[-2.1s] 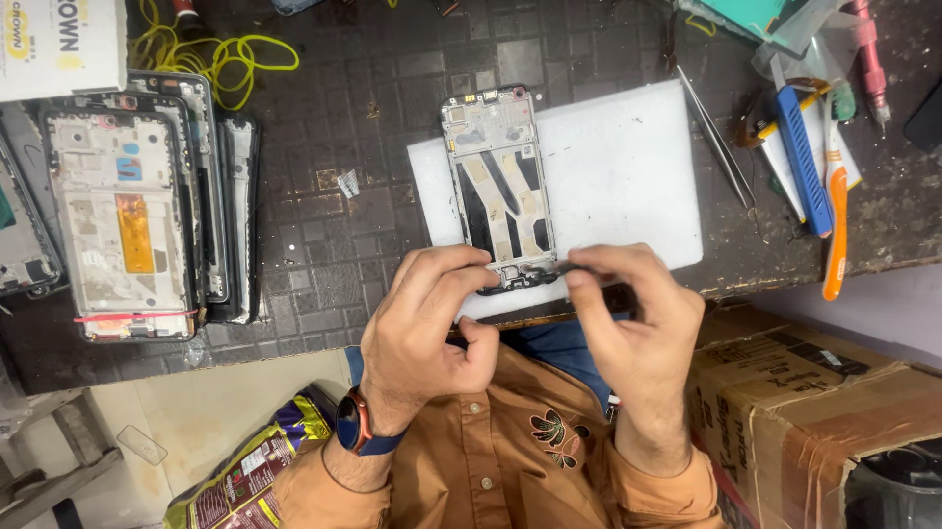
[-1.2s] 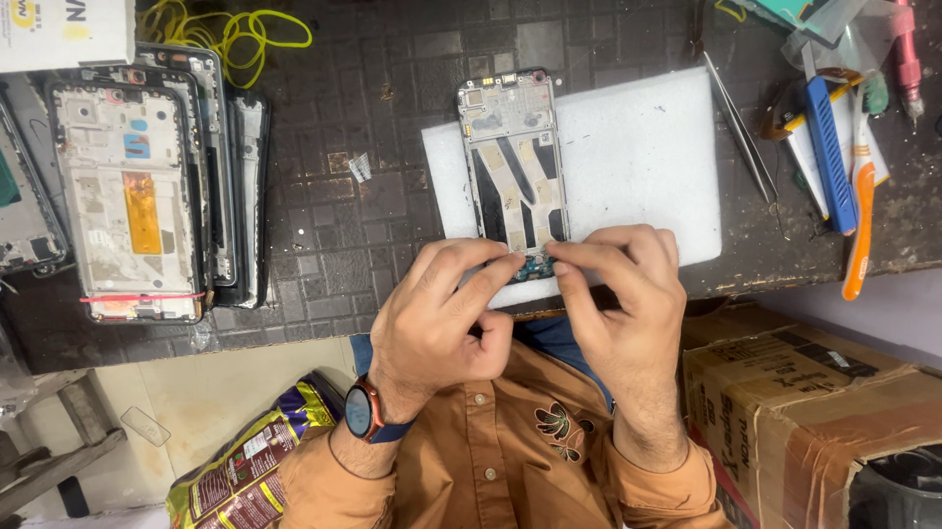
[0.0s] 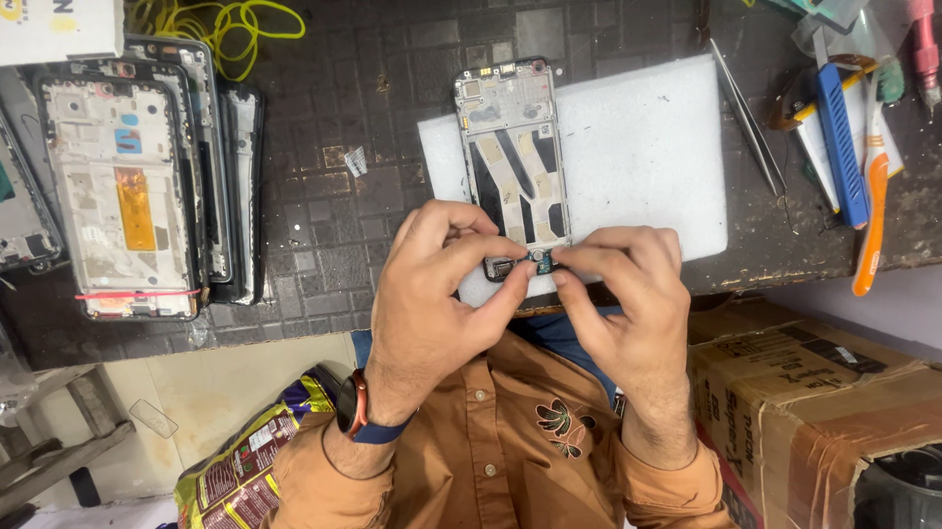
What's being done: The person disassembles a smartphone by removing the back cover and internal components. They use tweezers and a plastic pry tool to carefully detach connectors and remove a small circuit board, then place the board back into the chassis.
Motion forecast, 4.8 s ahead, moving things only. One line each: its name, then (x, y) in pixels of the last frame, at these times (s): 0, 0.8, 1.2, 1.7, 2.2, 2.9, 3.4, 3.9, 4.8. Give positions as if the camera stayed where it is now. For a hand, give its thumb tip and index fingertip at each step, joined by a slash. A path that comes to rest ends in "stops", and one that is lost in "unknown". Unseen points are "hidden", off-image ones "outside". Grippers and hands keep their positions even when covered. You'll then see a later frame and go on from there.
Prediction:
open smartphone chassis: (512, 168) (516, 173) (513, 170) (514, 167) (513, 168) (515, 167) (529, 160) (538, 158) (576, 172)
small blue circuit board: (539, 263) (539, 266) (546, 263) (542, 263) (541, 262) (544, 261) (546, 256) (535, 253) (510, 242)
left hand: (526, 271)/(517, 250) (513, 275)/(517, 253) (520, 288)/(525, 261) (522, 287)/(521, 265) (515, 297)/(531, 274) (522, 282)/(525, 253) (499, 273)/(505, 256) (488, 265)/(485, 224) (472, 258)/(489, 226)
right hand: (558, 274)/(562, 255) (559, 274)/(565, 260) (561, 274)/(573, 253) (566, 272)/(565, 257) (567, 268)/(573, 255) (565, 267)/(573, 252) (567, 278)/(584, 220) (563, 280)/(576, 230) (549, 294)/(536, 249)

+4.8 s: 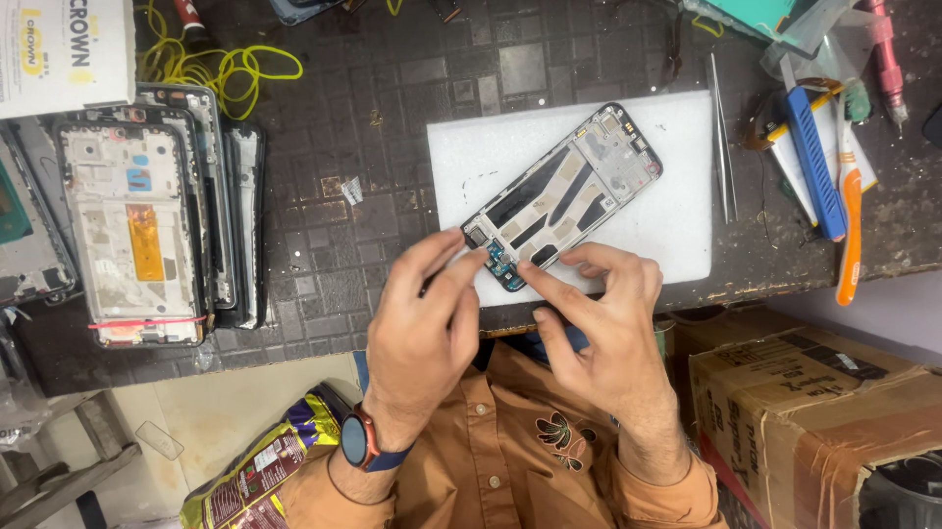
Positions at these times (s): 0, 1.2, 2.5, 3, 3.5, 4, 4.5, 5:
open smartphone chassis: (561, 197) (567, 193) (573, 209) (594, 216) (590, 219) (593, 219) (601, 233) (606, 219)
small blue circuit board: (500, 264) (512, 267) (502, 269) (510, 243) (505, 245) (504, 243) (508, 257) (511, 242)
metal tweezers: (723, 138) (723, 138) (723, 138) (723, 138) (723, 138) (795, 101) (937, 102) outside
left hand: (465, 281)/(478, 250) (523, 294)/(499, 252) (516, 298)/(453, 206) (510, 280)/(502, 186) (509, 287)/(496, 206) (509, 279)/(495, 216) (515, 282)/(502, 220) (514, 270)/(501, 213)
right hand: (541, 313)/(526, 270) (542, 310)/(544, 261) (599, 322)/(587, 253) (709, 248)/(726, 232) (753, 159)/(774, 137) (825, 143)/(822, 146) (900, 110)/(910, 104) (934, 84)/(864, 86)

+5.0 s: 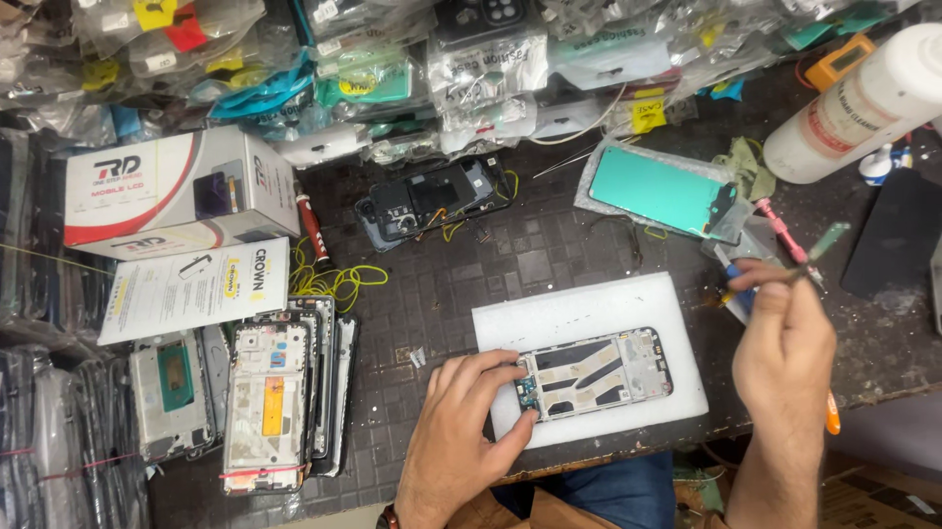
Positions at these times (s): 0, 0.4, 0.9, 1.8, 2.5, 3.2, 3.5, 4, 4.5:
open smartphone chassis: (593, 375) (589, 377) (576, 377) (570, 373) (569, 374) (575, 380) stops
metal tweezers: (814, 257) (787, 291) (652, 404) (596, 392) (598, 396) (625, 415) (700, 369) (696, 334) hidden
left hand: (531, 417)/(517, 373) (528, 416)/(516, 374) (494, 395)/(492, 371) (498, 397)/(505, 385) (501, 398)/(504, 383) (496, 398)/(511, 387) (492, 397)/(506, 389) stops
right hand: (772, 281)/(737, 282) (770, 300)/(761, 284) (594, 389)/(585, 373) (549, 394)/(553, 385) (552, 395)/(556, 391) (583, 411)/(591, 396) (665, 399)/(654, 373) (698, 351)/(721, 331) (609, 267)/(624, 262)

